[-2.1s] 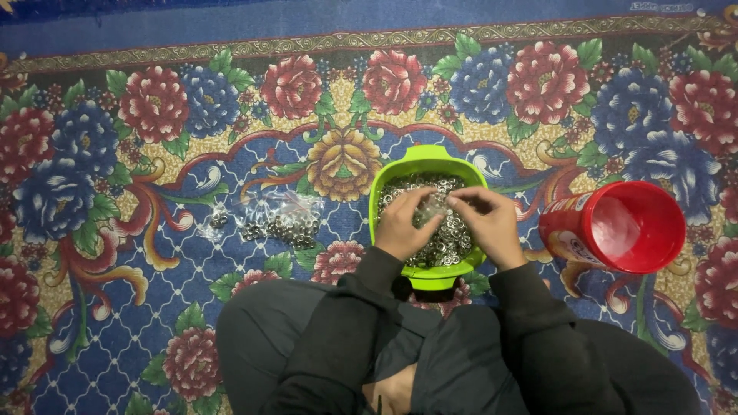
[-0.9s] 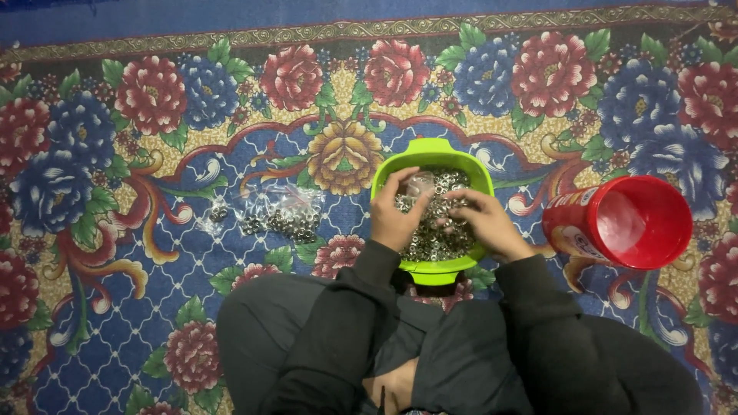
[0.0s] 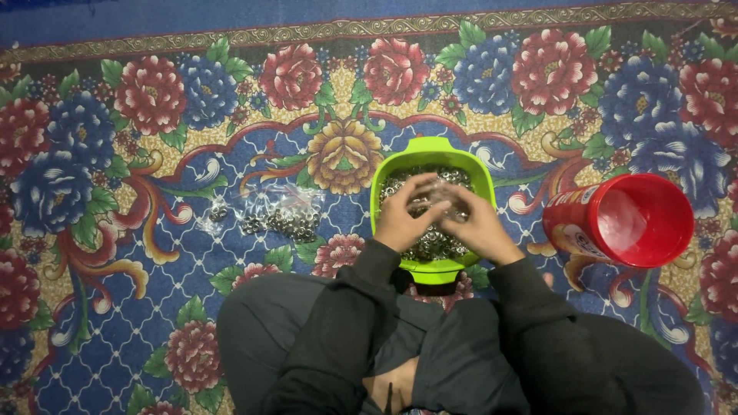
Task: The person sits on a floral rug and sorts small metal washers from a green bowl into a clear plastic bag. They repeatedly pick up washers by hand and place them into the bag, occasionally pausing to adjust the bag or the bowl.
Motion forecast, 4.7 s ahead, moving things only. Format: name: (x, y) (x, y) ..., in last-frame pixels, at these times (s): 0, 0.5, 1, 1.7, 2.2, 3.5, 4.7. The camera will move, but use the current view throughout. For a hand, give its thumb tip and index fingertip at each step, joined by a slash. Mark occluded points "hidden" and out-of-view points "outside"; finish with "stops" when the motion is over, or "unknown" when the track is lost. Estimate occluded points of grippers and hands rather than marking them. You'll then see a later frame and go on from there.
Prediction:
small clear plastic bag: (442, 198) (483, 189) (485, 191) (456, 203) (447, 201) (425, 186) (421, 182)
left hand: (447, 208)/(435, 178) (433, 239)/(430, 200) (427, 199)/(425, 193) (442, 203)/(438, 184) (453, 212)/(442, 185) (441, 196)/(422, 173) (436, 192)/(418, 172)
right hand: (435, 224)/(435, 190) (456, 190)/(464, 173) (460, 192)/(466, 175) (441, 221)/(448, 200) (447, 220)/(436, 204) (445, 247)/(439, 220) (431, 232)/(435, 229)

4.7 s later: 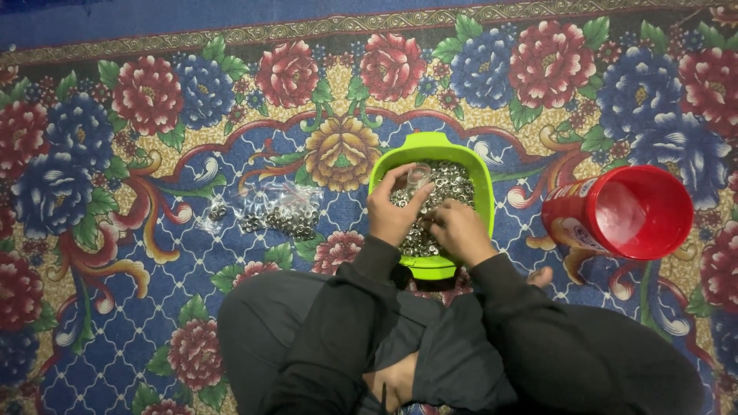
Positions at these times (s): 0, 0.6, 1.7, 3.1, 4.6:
small clear plastic bag: (417, 178) (433, 192) (418, 181) (411, 176) (428, 189)
left hand: (433, 187)/(415, 167) (443, 202)/(434, 178) (430, 188)/(415, 170) (423, 182)/(405, 168) (439, 195)/(425, 178)
right hand: (430, 228)/(433, 224) (454, 182)/(456, 176) (457, 190)/(459, 179) (447, 202)/(441, 186) (438, 200)/(439, 190)

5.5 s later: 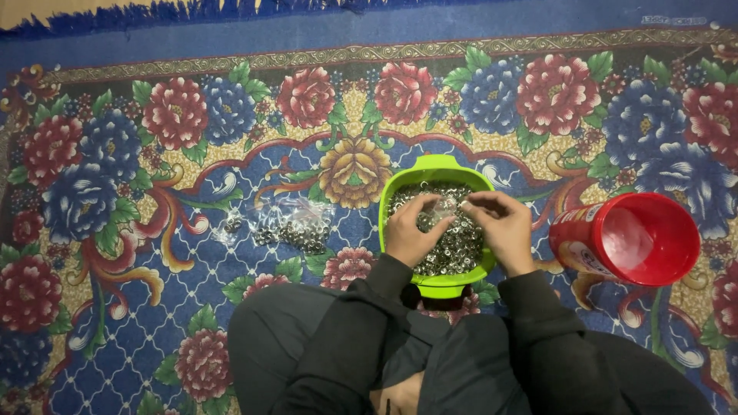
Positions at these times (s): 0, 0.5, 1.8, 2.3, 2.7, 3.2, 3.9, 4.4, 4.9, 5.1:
small clear plastic bag: (445, 206) (447, 214) (419, 194) (420, 194) stops
left hand: (452, 220)/(441, 199) (450, 225)/(444, 204) (430, 199)/(416, 184) (432, 199)/(417, 185) stops
right hand: (461, 207)/(470, 194) (461, 209)/(464, 194) (417, 268)/(418, 259) (426, 247)/(425, 240) (423, 264)/(424, 255) (426, 262)/(425, 254) (419, 268)/(423, 261) (428, 253)/(434, 248) (422, 271)/(427, 262) (422, 270)/(426, 263)

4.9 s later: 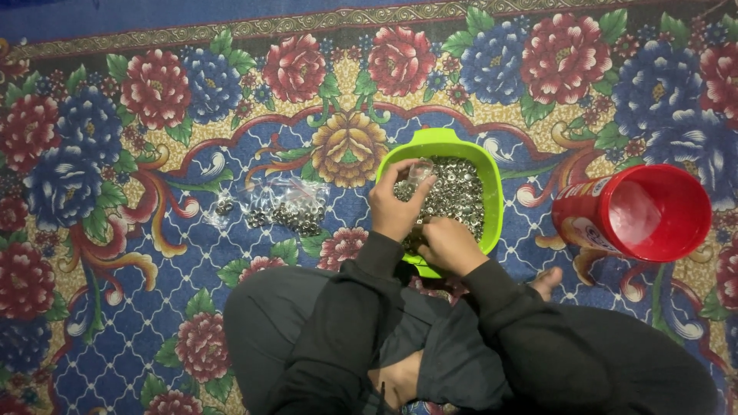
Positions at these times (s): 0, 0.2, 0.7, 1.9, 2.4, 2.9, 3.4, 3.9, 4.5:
small clear plastic bag: (421, 172) (421, 171) (422, 172) (422, 172) (423, 173) (428, 180) (438, 186) (442, 191) (439, 196)
left hand: (434, 179)/(418, 162) (434, 179)/(418, 163) (434, 179)/(418, 163) (435, 180)/(419, 164) (435, 181)/(419, 164) (438, 185)/(426, 167) (443, 199)/(437, 175) (446, 205)/(444, 182) (447, 205)/(446, 188)
right hand: (419, 250)/(425, 241) (419, 249)/(423, 242) (420, 248)/(422, 242) (430, 239)/(426, 225) (434, 212)/(435, 207) (450, 186)/(446, 187) (466, 175)/(464, 175) (453, 186)/(451, 179) (452, 191)/(448, 174)

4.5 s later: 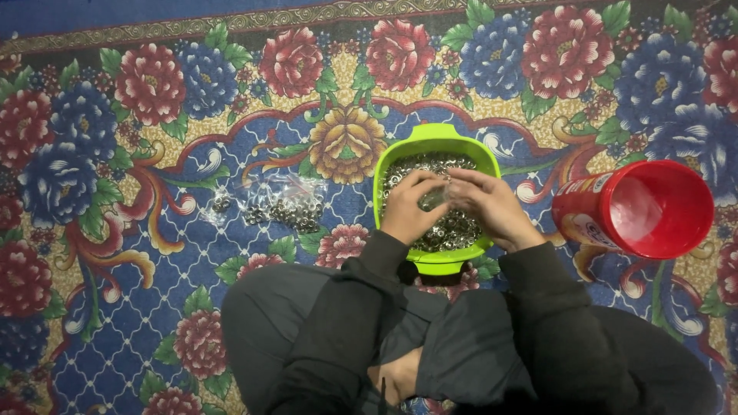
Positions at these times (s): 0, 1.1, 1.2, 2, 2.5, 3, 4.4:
left hand: (447, 202)/(446, 185) (422, 196)/(422, 189) (421, 205)/(424, 195) (446, 192)/(444, 183) (443, 190)/(436, 190) (445, 189)/(444, 190) (462, 217)/(455, 170)
right hand: (452, 188)/(448, 171) (461, 196)/(457, 170) (467, 189)/(466, 169) (442, 195)/(441, 177) (446, 197)/(441, 178) (451, 196)/(443, 177) (453, 188)/(459, 167)

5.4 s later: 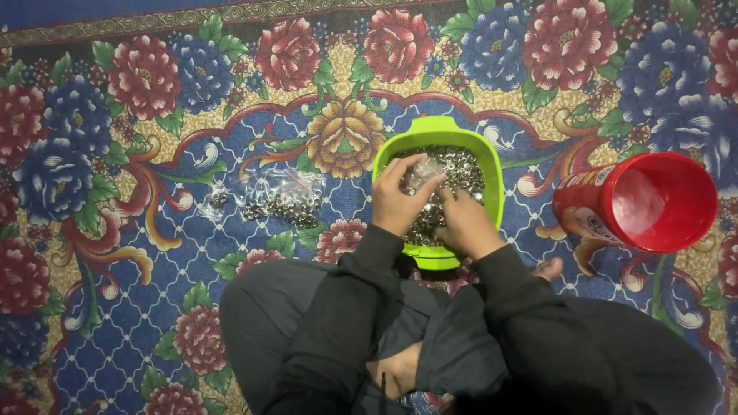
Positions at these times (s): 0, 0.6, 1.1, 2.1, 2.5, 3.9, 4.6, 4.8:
small clear plastic bag: (424, 174) (423, 172) (423, 173) (423, 171) (423, 170) (415, 167) stops
left hand: (444, 178)/(425, 158) (444, 177)/(424, 157) (441, 177)/(423, 157) (438, 174)/(423, 156) (439, 174)/(423, 156) (431, 167)/(416, 153) stops
right hand: (431, 235)/(444, 196) (447, 230)/(457, 207) (441, 212)/(437, 204) (440, 201)/(428, 187) (452, 191)/(436, 180) (445, 211)/(443, 202) (440, 210)/(437, 198) (432, 213)/(431, 206)

